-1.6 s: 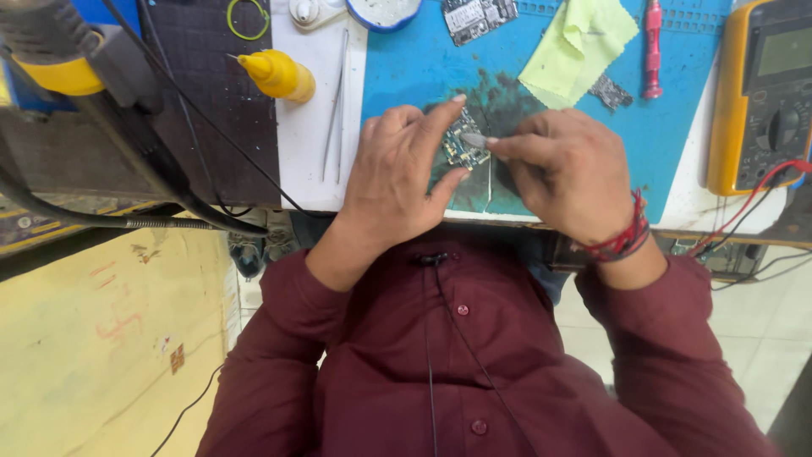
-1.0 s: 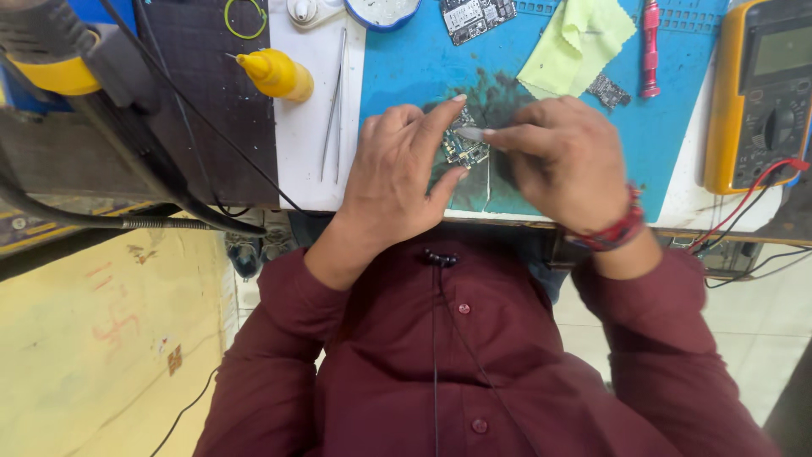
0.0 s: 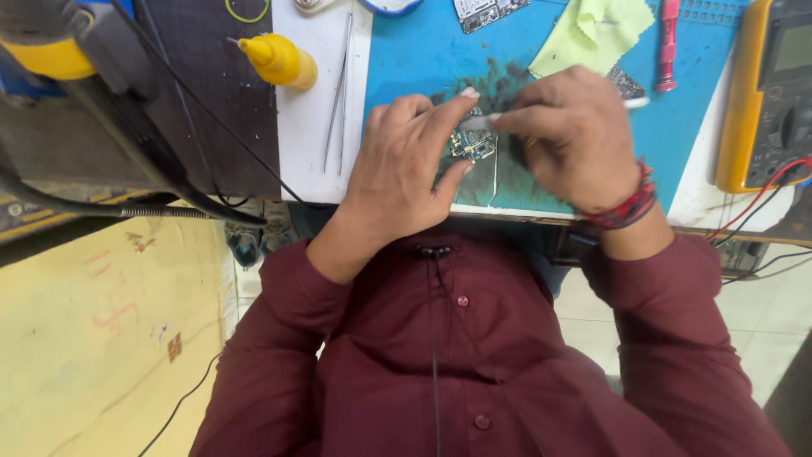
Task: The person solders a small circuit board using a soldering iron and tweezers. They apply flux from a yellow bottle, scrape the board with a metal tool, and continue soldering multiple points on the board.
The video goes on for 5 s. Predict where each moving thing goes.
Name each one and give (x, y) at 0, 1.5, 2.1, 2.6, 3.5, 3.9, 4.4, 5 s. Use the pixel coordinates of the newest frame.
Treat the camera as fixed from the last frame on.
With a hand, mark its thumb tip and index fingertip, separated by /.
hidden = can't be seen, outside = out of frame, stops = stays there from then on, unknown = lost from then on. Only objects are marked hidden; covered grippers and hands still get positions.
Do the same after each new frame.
small green circuit board: (473, 137) (472, 133) (470, 132) (460, 156) (457, 178) (456, 172) (457, 171) (456, 165)
grey and white cleaning brush tool: (548, 114) (554, 125) (647, 170) (510, 235) (493, 213) (490, 209) (493, 208) (486, 206)
left hand: (466, 168)/(472, 93) (464, 167)/(471, 92) (477, 171)/(459, 86) (461, 188)/(464, 124) (457, 202)/(465, 144) (457, 201)/(466, 142) (458, 199)/(466, 139) (456, 197)/(464, 135)
right hand: (522, 136)/(492, 128) (521, 138)/(493, 128) (648, 180)/(659, 169) (525, 252)/(510, 227) (501, 247)/(489, 211) stops

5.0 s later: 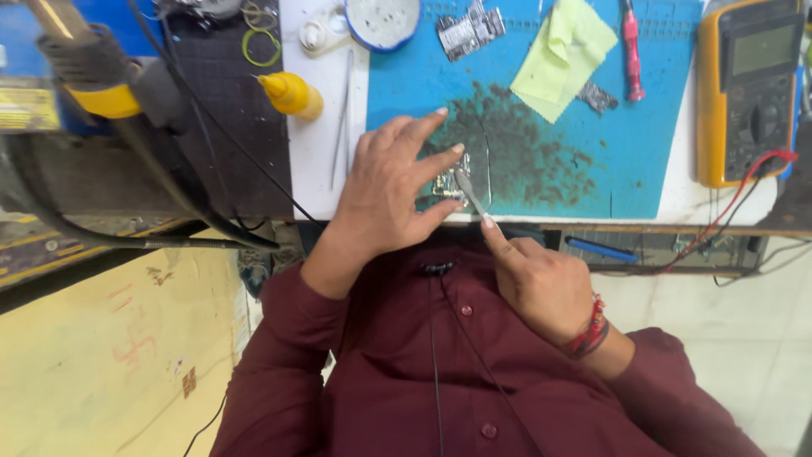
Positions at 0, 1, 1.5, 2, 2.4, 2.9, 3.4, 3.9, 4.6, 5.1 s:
grey and white cleaning brush tool: (483, 216) (485, 211) (543, 201) (508, 206) (503, 209) stops
yellow squeeze bottle: (292, 95) (292, 95) (292, 95) (359, 122) (375, 142) (378, 151) (378, 150) (377, 151) (367, 135) (366, 150)
left hand: (454, 208)/(457, 151) (454, 202)/(451, 140) (410, 188)/(387, 154) (358, 136)/(345, 99) (354, 145)/(373, 126) (354, 152)/(375, 138) (350, 150)/(372, 135) (350, 150)/(373, 134) (329, 137)/(359, 120) (332, 151)/(356, 134)
right hand: (499, 257)/(483, 217) (506, 260)/(488, 220) (542, 224)/(556, 195) (512, 232)/(521, 200) (507, 234)/(518, 201) stops

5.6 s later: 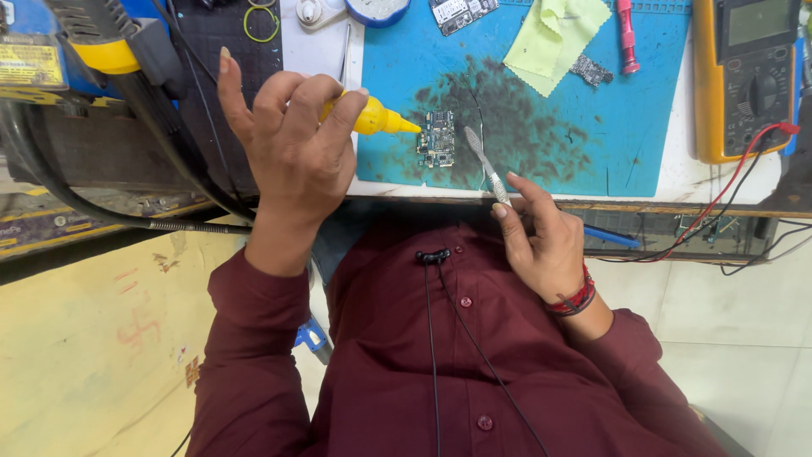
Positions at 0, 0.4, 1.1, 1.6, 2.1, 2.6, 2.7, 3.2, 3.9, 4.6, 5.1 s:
grey and white cleaning brush tool: (495, 183) (496, 184) (494, 181) (482, 183) (465, 178) (463, 180) (464, 178) (462, 175) (500, 179) (461, 183) (455, 179)
yellow squeeze bottle: (363, 114) (347, 112) (302, 60) stops
left hand: (332, 114)/(356, 99) (329, 122)/(340, 95) (330, 101)/(261, 62) (450, 172)/(440, 112) (451, 179)/(441, 118) (453, 181)/(441, 119) (451, 182)/(440, 120) (449, 183)/(441, 121) (456, 178)/(438, 112) (447, 176)/(456, 124) (446, 180)/(455, 126)
right hand: (499, 207)/(512, 175) (499, 209)/(512, 176) (502, 207)/(504, 178) (493, 215)/(486, 181) (475, 223)/(469, 181) (478, 224)/(469, 185) (477, 226)/(469, 183) (478, 225)/(468, 181) (502, 215)/(503, 175) (479, 232)/(467, 186) (480, 235)/(464, 190)

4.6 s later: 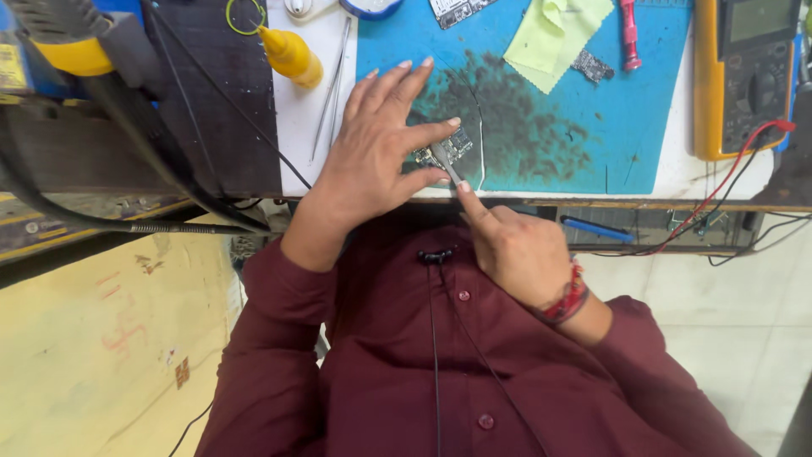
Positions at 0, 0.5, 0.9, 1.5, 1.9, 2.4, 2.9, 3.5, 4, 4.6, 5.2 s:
grey and white cleaning brush tool: (459, 184) (453, 180) (467, 195) (473, 194) (462, 178) (465, 177) (469, 177) (474, 184) (469, 190) (468, 181) (466, 192)

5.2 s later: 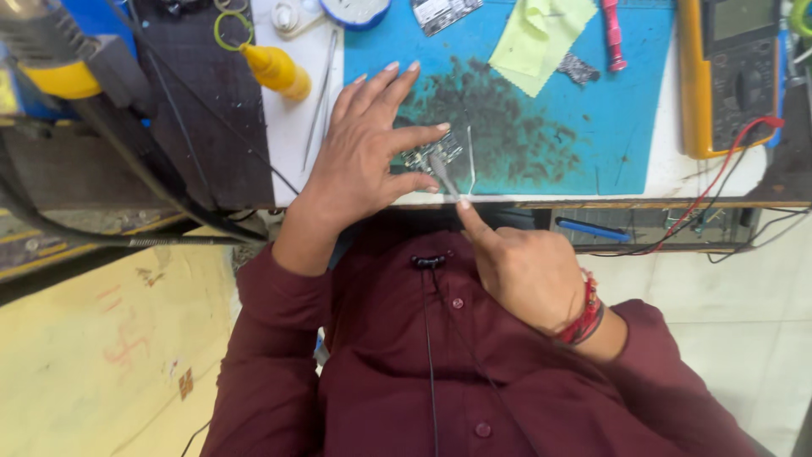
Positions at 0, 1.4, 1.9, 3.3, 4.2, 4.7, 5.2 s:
grey and white cleaning brush tool: (458, 199) (453, 185) (462, 183) (458, 176) (456, 179) stops
right hand: (474, 240)/(457, 198) (472, 232)/(459, 189) (477, 225)/(468, 186) (474, 222)/(463, 182) (470, 223)/(461, 182) stops

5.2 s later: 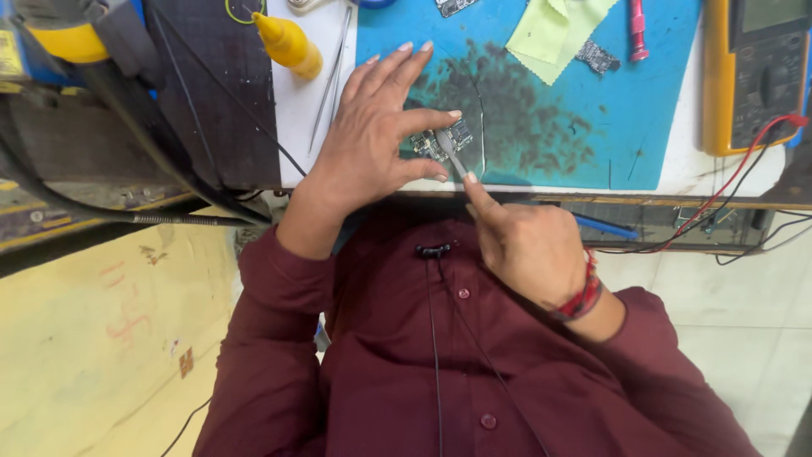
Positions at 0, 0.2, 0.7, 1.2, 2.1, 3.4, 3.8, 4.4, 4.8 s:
small green circuit board: (443, 140) (443, 141) (440, 137) (445, 151) (444, 166) stops
grey and white cleaning brush tool: (464, 175) (469, 180) (512, 172) (498, 183) (476, 194) (474, 198) (473, 193) (470, 186) (477, 192)
left hand: (445, 177)/(453, 116) (444, 177)/(453, 117) (452, 175)/(443, 96) (465, 183)/(444, 112) (462, 198)/(447, 137) (459, 198)/(446, 130) stops
right hand: (475, 212)/(466, 173) (482, 218)/(467, 176) (512, 210)/(513, 168) (502, 217)/(506, 175) (488, 232)/(478, 195) (488, 238)/(477, 197) (490, 237)/(478, 195) stops

